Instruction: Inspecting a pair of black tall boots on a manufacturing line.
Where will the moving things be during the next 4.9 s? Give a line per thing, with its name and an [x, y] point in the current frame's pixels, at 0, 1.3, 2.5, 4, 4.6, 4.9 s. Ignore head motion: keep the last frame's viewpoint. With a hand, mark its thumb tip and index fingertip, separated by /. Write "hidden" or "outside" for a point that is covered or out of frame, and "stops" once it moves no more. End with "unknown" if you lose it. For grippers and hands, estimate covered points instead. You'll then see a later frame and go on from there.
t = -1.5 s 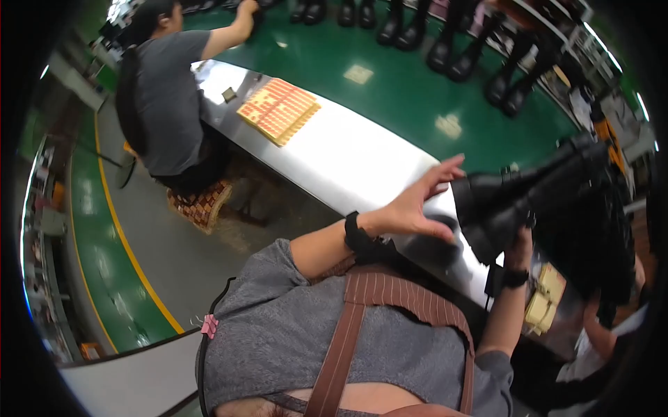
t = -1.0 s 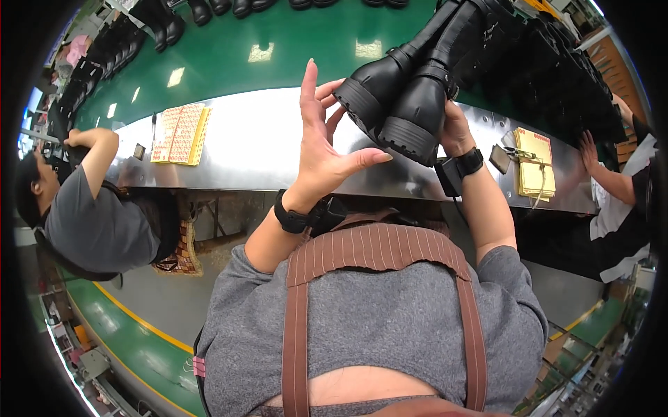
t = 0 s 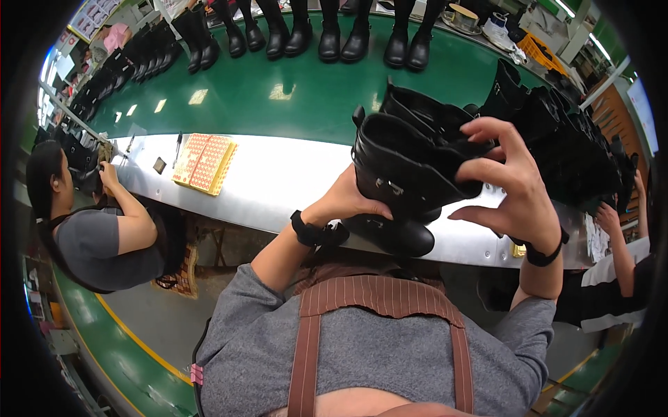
black tall buckled boot: [397, 182] [366, 156] [405, 146] [409, 156] [431, 26] [478, 61]
black tall buckled boot: [428, 120] [414, 163] [448, 148] [434, 172] [454, 29] [496, 69]
left hand: [392, 218]/[393, 154] [371, 210]/[344, 156] [384, 227]/[376, 205] [378, 224]/[375, 203] [290, 155]/[296, 160] [314, 157]/[318, 161]
right hand: [458, 214]/[468, 178] [405, 231]/[426, 199] [429, 225]/[446, 194] [423, 118]/[453, 123] outside [493, 45]/[500, 34]

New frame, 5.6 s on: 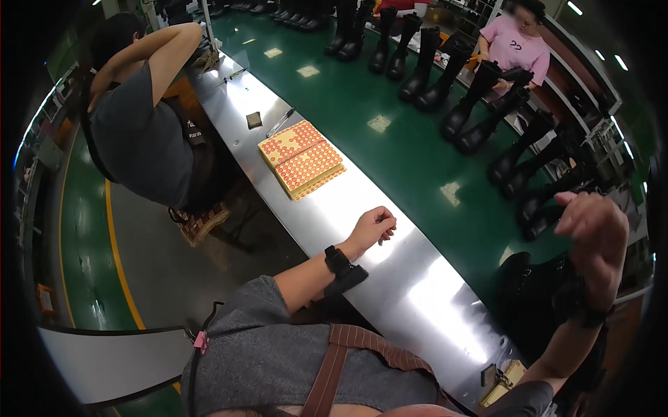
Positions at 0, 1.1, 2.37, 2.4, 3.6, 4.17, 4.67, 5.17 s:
pair of black buckled boots: [532, 287] [532, 287] [458, 156] [316, 115] stops
black tall quilted boot: hidden [558, 313] [558, 313] [558, 313] [469, 266] [422, 230] [366, 273] [361, 294]
black tall quilted boot: hidden hidden [581, 324] [581, 324] [535, 337] [505, 307] [485, 363] [457, 387]
left hand: [394, 220]/[393, 224] [381, 208]/[380, 211] [383, 215]/[381, 218] [381, 215]/[379, 218] [445, 323]/[467, 272] [423, 306]/[422, 281] [423, 319]/[432, 308] [389, 264]/[390, 262]
right hand: [576, 252]/[578, 228] [559, 283]/[578, 262] [464, 172]/[484, 151] [470, 189]/[488, 170] [488, 377]/[551, 368] [441, 326]/[454, 319] [447, 335]/[455, 323] [442, 333]/[453, 324]

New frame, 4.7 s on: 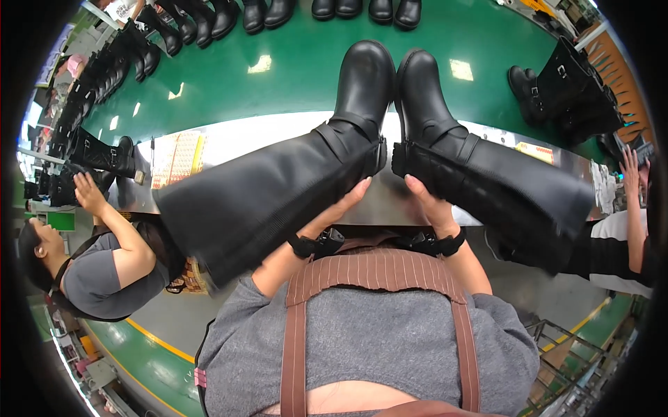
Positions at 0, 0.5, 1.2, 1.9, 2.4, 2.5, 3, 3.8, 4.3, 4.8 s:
black tall quilted boot: [287, 188] [327, 200] [262, 147] [317, 114] [314, 166] [309, 166] [316, 116] [308, 127] [298, 120] [319, 122]
black tall quilted boot: [480, 177] [481, 217] [509, 141] [519, 145] stops
left hand: [363, 183]/[363, 165] [323, 158]/[325, 154] [345, 167]/[341, 150] [293, 169]/[205, 105] [277, 284]/[294, 250] [272, 283]/[288, 249] [327, 121]/[268, 108] [333, 209]/[234, 196] [346, 162]/[289, 126] [356, 181]/[338, 162]
right hand: [407, 178]/[409, 159] [415, 176]/[419, 160] [464, 197]/[477, 195] [350, 102]/[350, 76] [373, 69]/[384, 110] [372, 70]/[388, 106] [369, 132]/[362, 96] [382, 116]/[374, 112] [361, 168]/[365, 175] [423, 119]/[397, 155]

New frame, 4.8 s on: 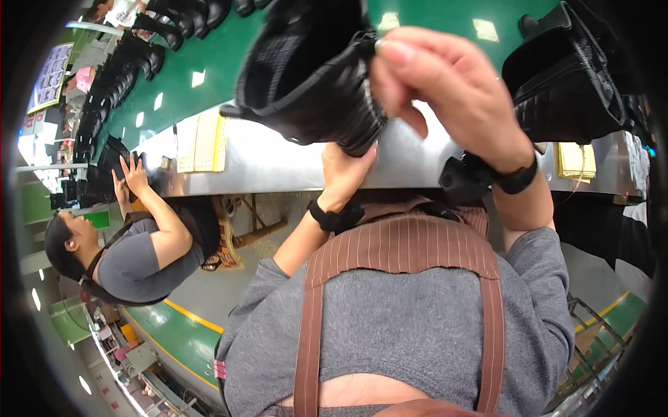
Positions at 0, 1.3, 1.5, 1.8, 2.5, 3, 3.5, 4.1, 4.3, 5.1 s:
black tall quilted boot: [318, 83] [299, 77] [299, 77] [299, 77] [299, 77] [299, 77] [301, 90] [283, 120] [278, 125] [273, 147]
black tall quilted boot: [558, 89] [584, 86] [582, 87] [576, 89] [552, 101] [548, 96] [513, 90] [532, 88] [527, 86] [527, 86]
left hand: [373, 143]/[352, 125] [544, 15]/outside [537, 11]/outside [558, 41]/outside [475, 138]/[469, 147] [425, 177]/[414, 178] [377, 125]/[369, 102] [374, 132]/[365, 105] [375, 140]/[367, 116] [379, 162]/[372, 140]
right hand: [404, 49]/[388, 98] [497, 149]/[502, 120] [497, 151]/[502, 123] [494, 150]/[500, 124] [491, 149]/[495, 131] [489, 156]/[494, 125] [455, 131]/[456, 107] [483, 128]/[493, 114] [489, 145]/[506, 139] [396, 100]/[399, 95]

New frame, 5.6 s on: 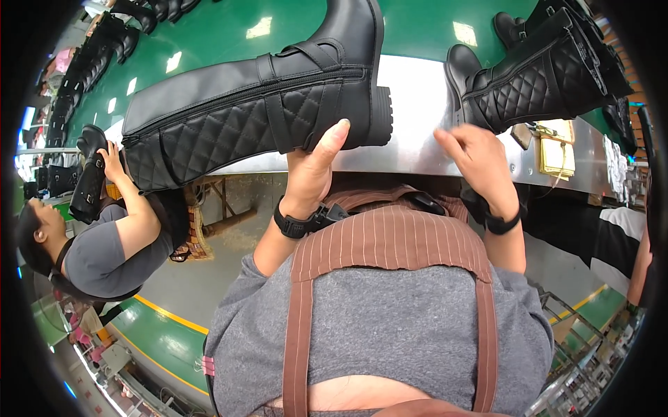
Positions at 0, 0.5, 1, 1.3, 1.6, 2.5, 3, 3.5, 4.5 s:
black tall quilted boot: [261, 109] [307, 90] [324, 94] [326, 90] [304, 82] [451, 128] [469, 135] [363, 10] outside
black tall quilted boot: [527, 83] [529, 80] [512, 92] [499, 101] [520, 102] [526, 156] [551, 123] [451, 19] outside
left hand: [344, 128]/[332, 100] [368, 115]/[363, 92] [373, 114]/[378, 94] [371, 113]/[380, 97] [373, 110]/[379, 90] [397, 87]/[388, 47] [357, 61]/[391, 59] [326, 65]/[353, 55] [324, 77]/[346, 66]
right hand: [444, 132]/[461, 153] [479, 109]/[482, 97] unknown

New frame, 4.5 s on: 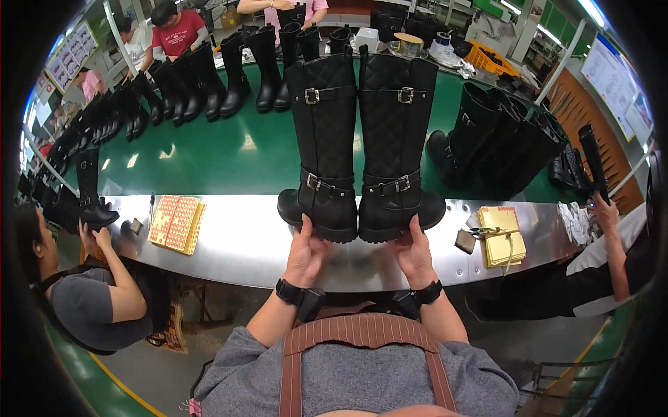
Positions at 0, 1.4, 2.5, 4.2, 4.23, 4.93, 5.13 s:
black tall quilted boot: [324, 146] [462, 247] [456, 183] [434, 132] [448, 117] [376, 56] [373, 60]
black tall quilted boot: [395, 146] [471, 286] [421, 156] [461, 163] [473, 149] [397, 48] [395, 50]
left hand: [301, 215]/[318, 206] [350, 234]/[362, 229] [375, 221]/[353, 180] [328, 190]/[330, 188] [320, 188]/[323, 187] [306, 196]/[310, 196] [309, 199]/[312, 198]
right hand: [416, 216]/[400, 209] [442, 243]/[433, 228] [421, 200]/[433, 184] [493, 71]/[498, 73] [506, 52]/[507, 51] [384, 42]/[395, 33] [384, 48]/[394, 32]

